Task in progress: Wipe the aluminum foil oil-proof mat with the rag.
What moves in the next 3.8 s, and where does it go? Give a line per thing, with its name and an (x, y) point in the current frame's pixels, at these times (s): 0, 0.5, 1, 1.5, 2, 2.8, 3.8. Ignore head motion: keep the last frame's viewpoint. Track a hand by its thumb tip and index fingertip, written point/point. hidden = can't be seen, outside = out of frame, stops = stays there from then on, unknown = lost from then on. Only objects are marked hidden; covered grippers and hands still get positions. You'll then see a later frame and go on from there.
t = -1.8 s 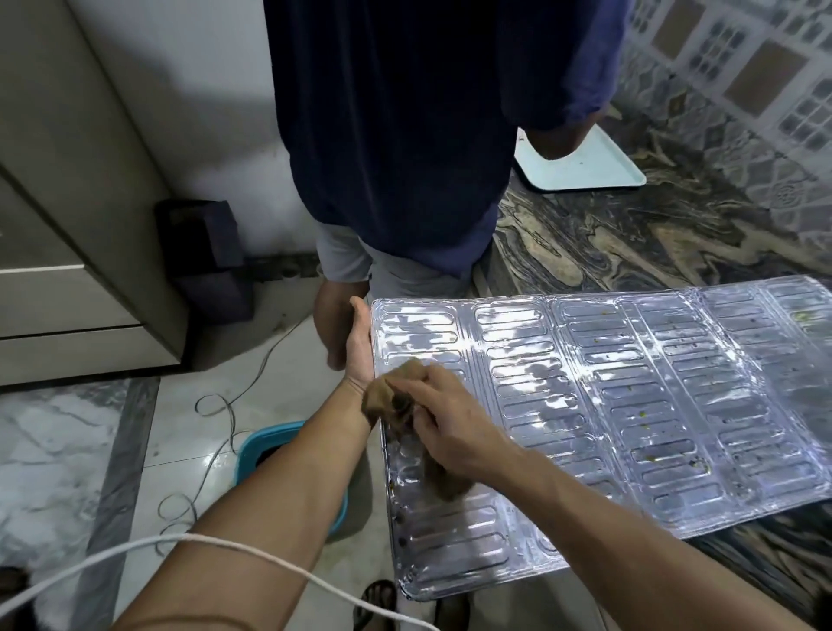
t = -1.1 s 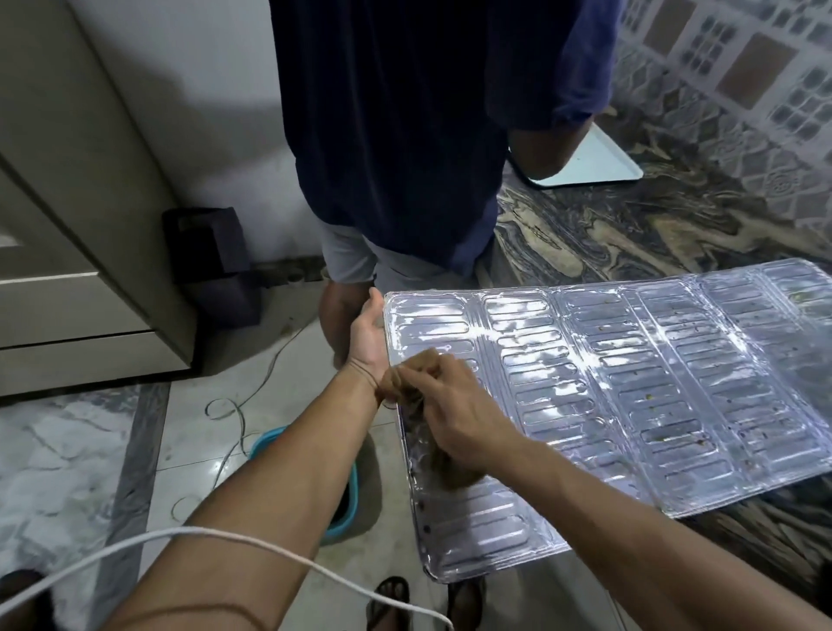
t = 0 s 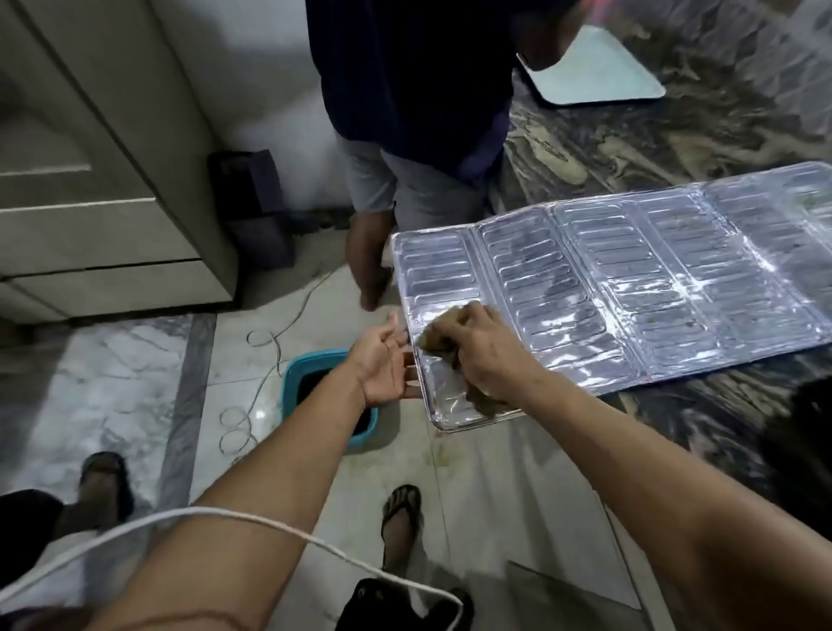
aluminum foil oil-proof mat: (657, 281) (675, 292) (686, 292) (692, 288) (674, 281) (675, 262) (658, 267)
brown rag: (442, 336) (464, 438) (504, 443) (562, 362) (554, 325) (645, 292) (703, 266)
left hand: (396, 314)/(436, 337) (428, 343)/(449, 357) (432, 352)/(447, 350) (434, 375)/(441, 352) (408, 359)/(417, 336) (613, 313)/(572, 249) (620, 328)/(579, 246)
right hand: (457, 347)/(437, 330) (483, 449)/(445, 433) (516, 446)/(485, 438) (557, 395)/(545, 365) (564, 340)/(538, 325) (652, 308)/(640, 282) (708, 282)/(693, 256)

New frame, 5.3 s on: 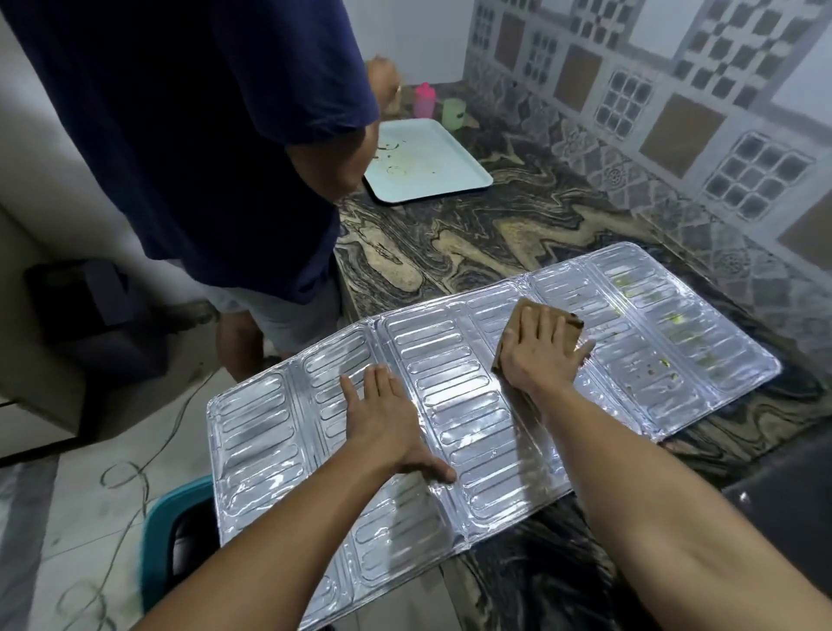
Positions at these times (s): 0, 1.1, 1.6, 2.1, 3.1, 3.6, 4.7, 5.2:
aluminum foil oil-proof mat: (494, 388) (503, 396) (474, 421) (460, 431) (454, 422) (431, 449) (397, 443) (399, 433)
brown rag: (536, 325) (503, 503) (531, 489) (582, 388) (549, 316) (601, 444) (511, 290) (627, 330)
left hand: (456, 476)/(390, 366) (452, 453)/(402, 391) (442, 468)/(402, 400) (461, 461)/(431, 382) (478, 453)/(450, 352) (477, 454)/(449, 353) (453, 441)/(436, 329) (458, 438)/(456, 331)
right hand: (514, 328)/(528, 308) (473, 535)/(482, 492) (562, 449)/(553, 424) (599, 374)/(599, 359) (517, 326)/(534, 308) (547, 431)/(596, 424) (473, 306)/(496, 283) (585, 330)/(621, 325)

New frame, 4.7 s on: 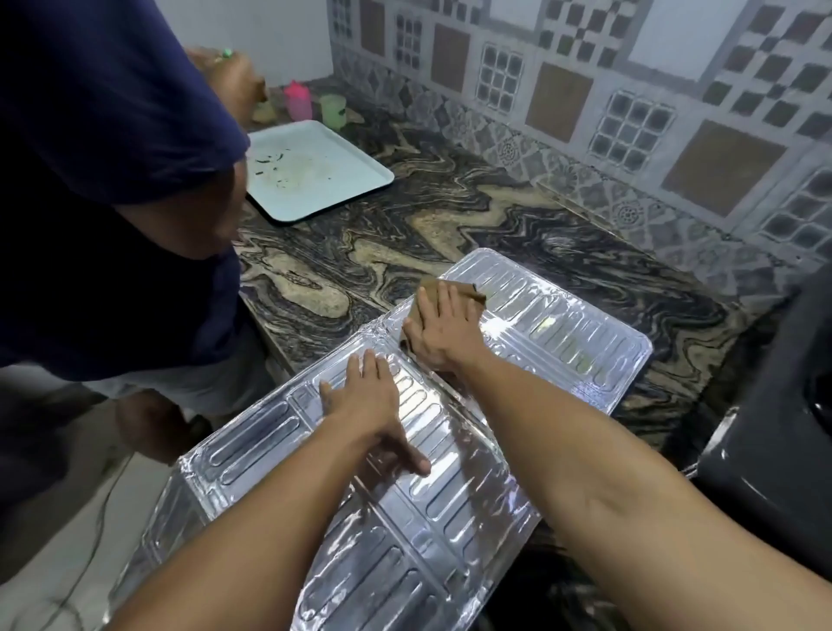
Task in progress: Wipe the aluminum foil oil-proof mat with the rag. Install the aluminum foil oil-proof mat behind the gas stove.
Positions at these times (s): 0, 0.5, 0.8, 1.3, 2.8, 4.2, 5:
aluminum foil oil-proof mat: (368, 492) (370, 478) (372, 483) (378, 466) (381, 507) (314, 607) hidden
brown rag: (449, 297) (565, 312) (522, 302) (495, 262) (545, 543) (611, 601) (611, 601)
left hand: (427, 470)/(377, 351) (432, 466)/(399, 347) (429, 466)/(397, 347) (428, 461)/(426, 339) (433, 459)/(380, 342) (362, 304)/(340, 292) (232, 168)/(224, 162)
right hand: (409, 315)/(425, 285) (523, 310)/(553, 297) (475, 307)/(495, 285) (459, 270)/(477, 250) (564, 582)/(531, 540) (505, 223)/(486, 227) outside

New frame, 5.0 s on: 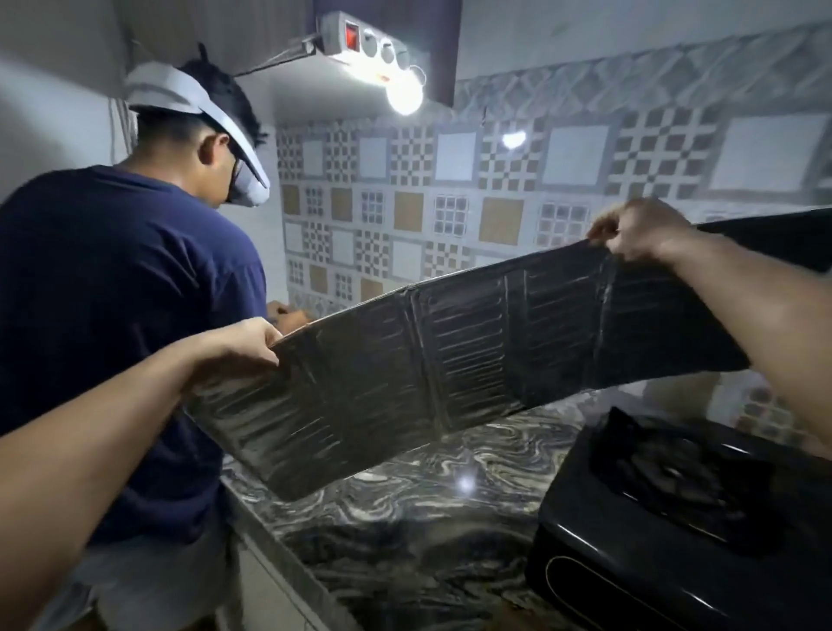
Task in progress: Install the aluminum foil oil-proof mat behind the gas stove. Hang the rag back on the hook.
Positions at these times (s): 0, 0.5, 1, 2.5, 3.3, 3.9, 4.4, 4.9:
aluminum foil oil-proof mat: (510, 341) (668, 310) (731, 338) (716, 378) (726, 367) stops
left hand: (287, 378)/(280, 376) (537, 341)/(530, 339) (647, 365)/(661, 358) (653, 342)/(646, 373) (598, 358)/(568, 379) (510, 627)/(506, 627) outside/(511, 610) outside
right hand: (611, 242)/(586, 239) (795, 237)/(784, 231) outside outside/(827, 339) (788, 423)/(781, 391) outside outside (571, 626)/(574, 627)

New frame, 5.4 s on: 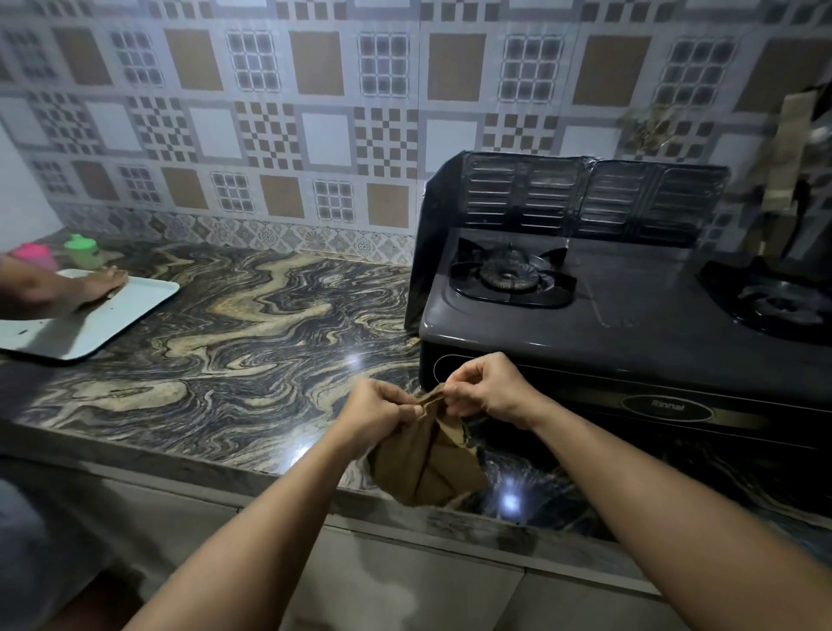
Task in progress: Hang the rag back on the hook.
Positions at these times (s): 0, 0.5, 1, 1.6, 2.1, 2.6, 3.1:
brown rag: (426, 458) (425, 345) (485, 279) (581, 224) (673, 189) (688, 159) (657, 175)
left hand: (419, 413)/(421, 411) (429, 289)/(429, 297) (503, 212)/(489, 215) (559, 161)/(565, 163) (623, 127)/(654, 132) (658, 127)/(677, 124) (621, 145)/(636, 144)
right hand: (445, 390)/(445, 394) (486, 298)/(465, 292) (565, 198)/(539, 199) (644, 206)/(627, 180) (741, 138)/(714, 135) (741, 130)/(725, 121) (696, 143)/(668, 137)

